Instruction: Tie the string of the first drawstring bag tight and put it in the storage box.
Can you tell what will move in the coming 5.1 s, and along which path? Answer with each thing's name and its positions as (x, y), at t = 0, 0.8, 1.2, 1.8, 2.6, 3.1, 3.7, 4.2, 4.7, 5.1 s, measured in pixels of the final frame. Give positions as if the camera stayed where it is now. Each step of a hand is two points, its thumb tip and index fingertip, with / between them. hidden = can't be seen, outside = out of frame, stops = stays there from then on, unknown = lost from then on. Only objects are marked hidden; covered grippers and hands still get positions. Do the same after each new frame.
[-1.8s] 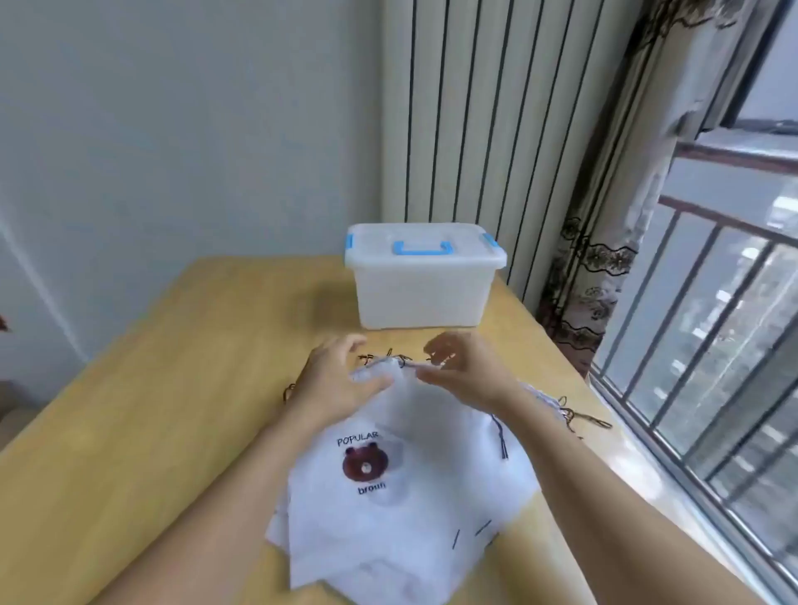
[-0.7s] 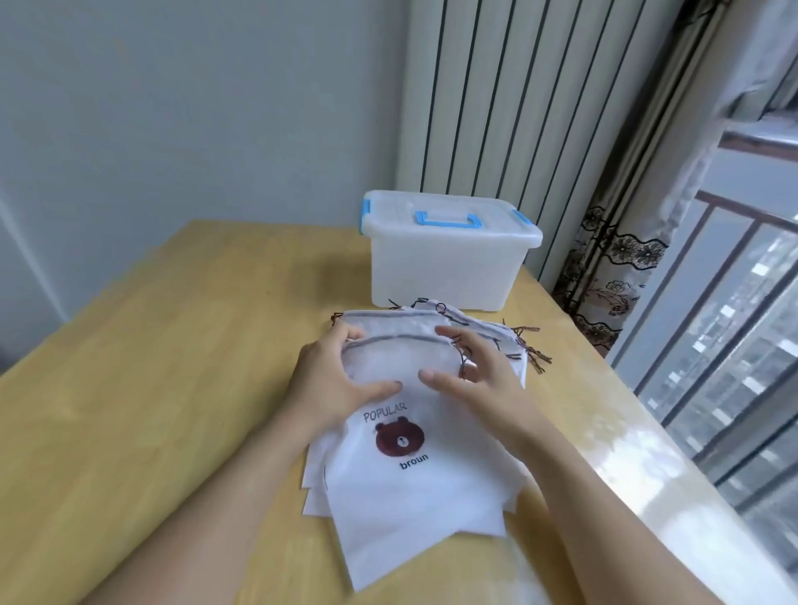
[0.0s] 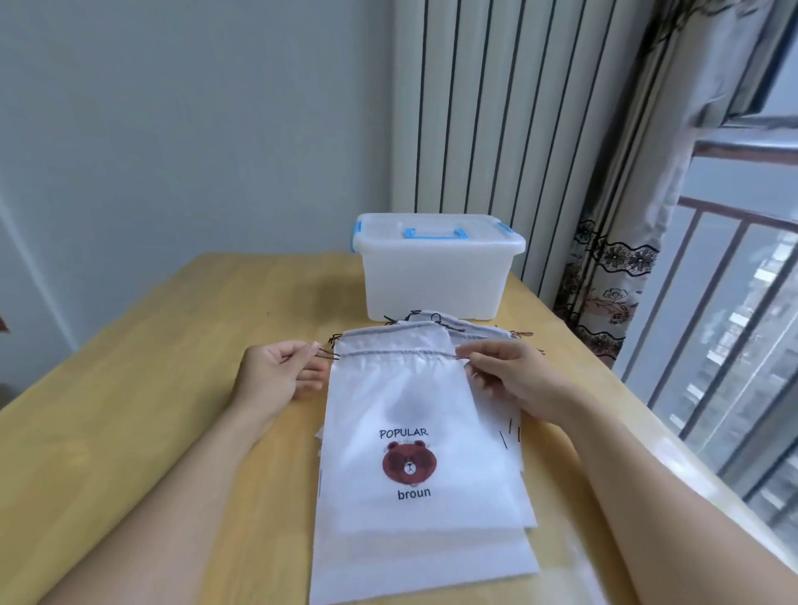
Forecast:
white drawstring bag with bear print: (409, 449) (412, 433) (414, 414) (404, 428) (410, 472) (424, 481) stops
left hand: (313, 346)/(321, 353) (319, 358)/(329, 360) (270, 315)/(286, 332) (263, 294)/(279, 301) (358, 331)/(369, 323) (406, 343)/(414, 341) (399, 341)/(402, 334) (396, 334)/(401, 351) (383, 320)/(399, 315) (400, 329)/(419, 326)
right hand: (472, 357)/(459, 356) (484, 344)/(473, 354) (509, 304)/(499, 332) (502, 293)/(506, 324) (427, 335)/(421, 346) (416, 338)/(385, 316) (413, 338)/(402, 344) (428, 316)/(423, 330) (391, 370)/(417, 383) (428, 305)/(387, 332)

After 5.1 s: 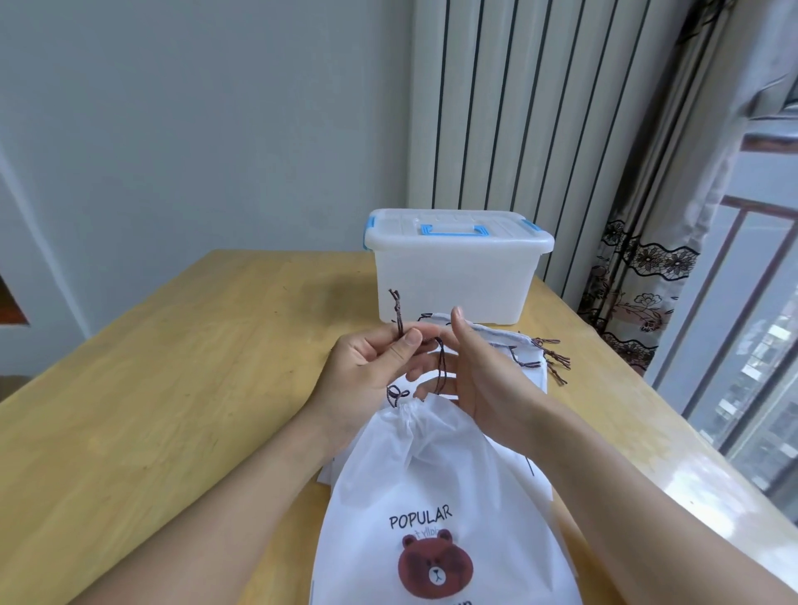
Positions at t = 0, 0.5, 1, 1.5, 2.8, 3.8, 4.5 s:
white drawstring bag with bear print: (435, 516) (432, 504) (420, 488) (445, 492) (406, 500) stops
left hand: (414, 335)/(435, 332) (333, 307)/(353, 325) (350, 326)/(351, 334) (395, 368)/(358, 390) (413, 349)/(433, 363) (422, 371)/(442, 374) (425, 363)/(429, 353)
right hand: (446, 308)/(398, 337) (499, 308)/(490, 301) (453, 339)/(456, 359) (423, 379)/(471, 395) (429, 349)/(450, 383) (442, 350)/(440, 368) (443, 338)/(450, 354)

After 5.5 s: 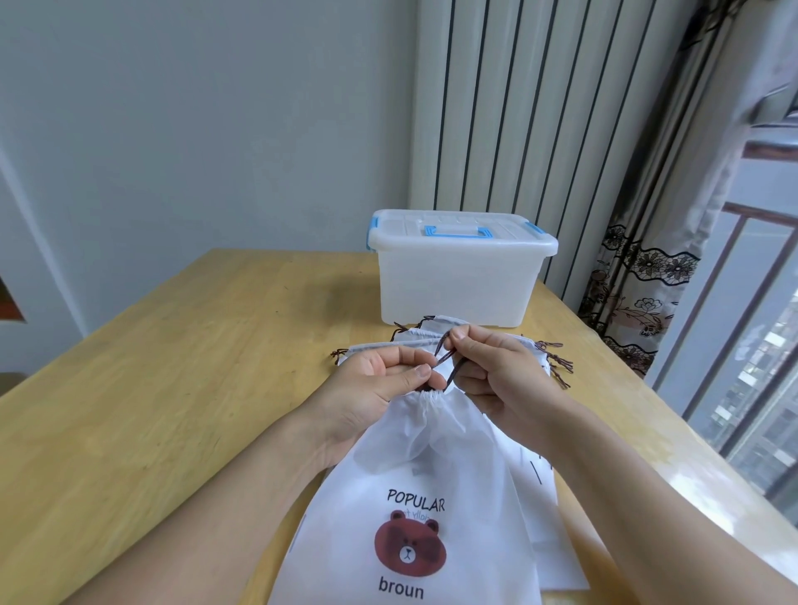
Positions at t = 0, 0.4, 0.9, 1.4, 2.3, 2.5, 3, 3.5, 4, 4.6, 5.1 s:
white drawstring bag with bear print: (413, 505) (415, 506) (417, 505) (419, 504) (421, 509) (418, 512) (426, 500) (428, 499) (430, 502) (435, 495) (441, 489)
left hand: (427, 368)/(438, 367) (429, 364)/(450, 367) (432, 370)/(435, 367) (433, 367)/(438, 363) (448, 394)/(448, 377) (439, 373)/(446, 381) (401, 338)/(429, 363) (413, 353)/(434, 365) (428, 362)/(430, 363) (422, 356)/(422, 358) (418, 355)/(417, 352)
right hand: (452, 336)/(451, 350) (455, 333)/(454, 348) (457, 334)/(460, 348) (456, 332)/(458, 348) (433, 359)/(417, 332) (430, 355)/(422, 338) (432, 358)/(427, 353) (425, 361)/(434, 372) (423, 366)/(423, 370) (433, 370)/(434, 365) (434, 366)/(444, 364)

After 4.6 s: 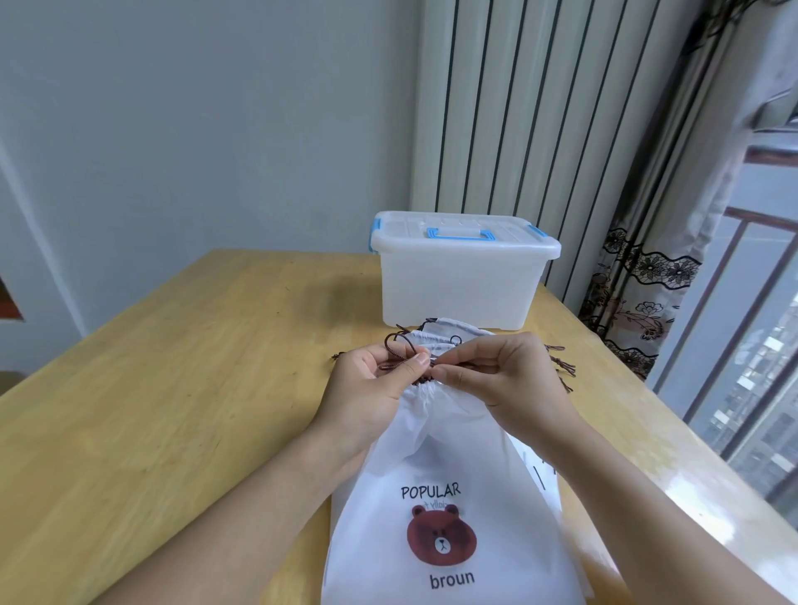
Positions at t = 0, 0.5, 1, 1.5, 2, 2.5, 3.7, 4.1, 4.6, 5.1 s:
white drawstring bag with bear print: (439, 499) (444, 493) (442, 494) (433, 503) (423, 497) (417, 495) (431, 491) (426, 487) (429, 490) (437, 495)
left hand: (426, 359)/(426, 361) (422, 358)/(420, 355) (424, 360)/(426, 352) (434, 368)/(439, 356) (430, 367)/(431, 352) (426, 359)/(432, 351) (429, 357)/(434, 348) (418, 353)/(424, 345) (418, 353)/(425, 344) (425, 360)/(433, 350)
right hand: (436, 373)/(437, 368) (437, 369)/(448, 367) (427, 371)/(437, 376) (435, 383)/(448, 373) (427, 378)/(453, 366) (445, 378)/(456, 357) (457, 356)/(452, 331) (458, 361)/(456, 343) (441, 371)/(433, 373) (450, 362)/(437, 371)

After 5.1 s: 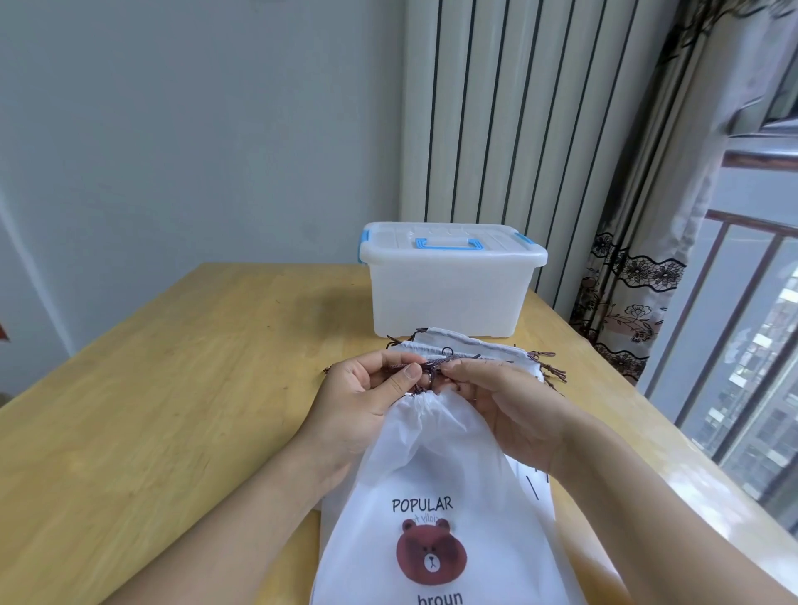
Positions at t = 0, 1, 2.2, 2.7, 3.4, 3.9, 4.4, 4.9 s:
white drawstring bag with bear print: (430, 509) (410, 512) (404, 515) (417, 510) (427, 516) (404, 512) (396, 519) (412, 508)
left hand: (415, 371)/(423, 361) (411, 372)/(419, 367) (424, 379)/(435, 374) (421, 380)/(429, 371) (428, 384)/(436, 369) (425, 382)/(432, 369) (414, 376)/(412, 351) (415, 378)/(426, 381)
right hand: (439, 373)/(427, 382) (428, 385)/(413, 386) (425, 390)/(422, 399) (448, 368)/(450, 385) (459, 335)/(447, 353) (438, 365)/(429, 381) (425, 386)/(417, 395) (428, 366)/(426, 387)

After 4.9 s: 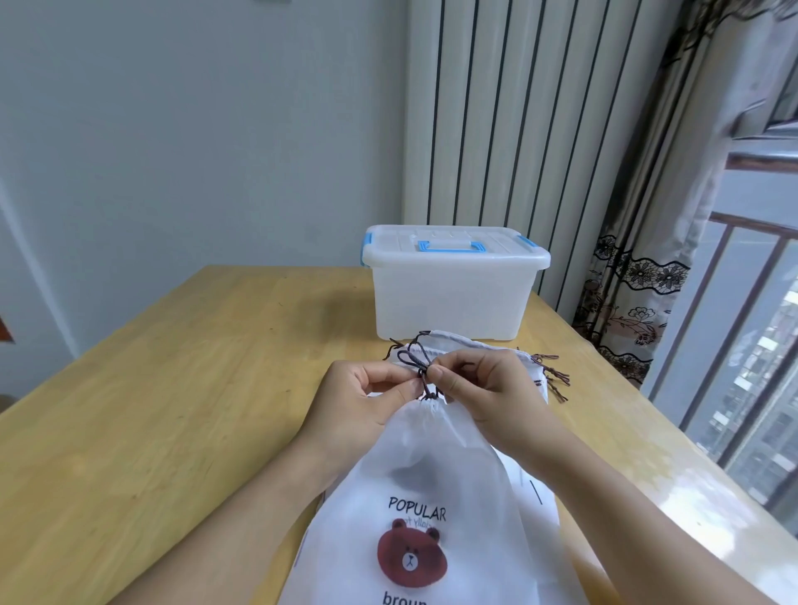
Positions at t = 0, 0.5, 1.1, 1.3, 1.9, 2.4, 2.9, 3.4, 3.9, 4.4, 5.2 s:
white drawstring bag with bear print: (415, 511) (402, 509) (419, 505) (421, 492) (408, 501) (405, 502) (409, 504) (413, 498) (425, 500) (412, 506) (409, 511)
left hand: (419, 381)/(429, 384) (430, 387)/(433, 391) (424, 372)/(429, 384) (409, 364)/(413, 373) (406, 370)/(404, 367) (419, 373)/(425, 351) (424, 383)/(437, 378) (419, 369)/(438, 377) (419, 369)/(442, 375) (411, 368)/(434, 387) (423, 384)/(428, 369)
right hand: (431, 369)/(429, 390) (433, 368)/(433, 390) (434, 358)/(433, 387) (444, 356)/(448, 387) (434, 355)/(425, 385) (429, 358)/(422, 387) (434, 355)/(428, 388) (434, 361)/(453, 385) (438, 364)/(417, 359) (428, 377)/(418, 376) (432, 373)/(429, 391)

